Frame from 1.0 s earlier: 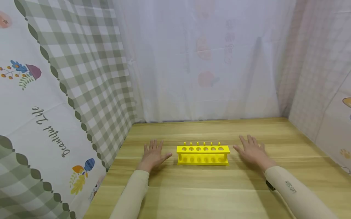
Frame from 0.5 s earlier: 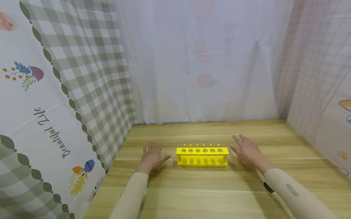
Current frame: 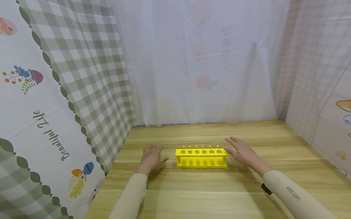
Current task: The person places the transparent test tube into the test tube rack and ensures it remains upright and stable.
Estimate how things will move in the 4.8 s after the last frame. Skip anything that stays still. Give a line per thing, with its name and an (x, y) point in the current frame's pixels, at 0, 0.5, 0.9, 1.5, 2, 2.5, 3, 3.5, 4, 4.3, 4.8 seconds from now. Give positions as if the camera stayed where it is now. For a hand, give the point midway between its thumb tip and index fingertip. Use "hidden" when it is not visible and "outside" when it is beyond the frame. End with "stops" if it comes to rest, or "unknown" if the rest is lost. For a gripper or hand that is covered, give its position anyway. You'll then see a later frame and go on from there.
transparent test tube: (163, 153) (163, 153) (163, 153) (163, 153) (163, 153) (162, 153) (161, 149) (155, 134) (156, 128) (161, 126) (171, 128)
left hand: (168, 153) (166, 152) (164, 155) (166, 160) (162, 161) (158, 161) (158, 156) (158, 136) (162, 129) (168, 129) (178, 131)
right hand: (230, 145) (227, 150) stops

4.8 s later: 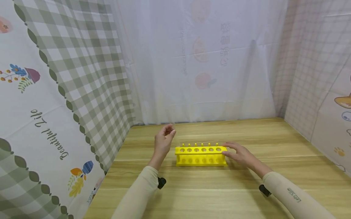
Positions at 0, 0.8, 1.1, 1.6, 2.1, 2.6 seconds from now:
transparent test tube: (171, 126) (178, 132) (179, 134) (180, 138) (180, 140) (180, 143)
left hand: (178, 129) (184, 136) (184, 139) (185, 142) (185, 145) (185, 147)

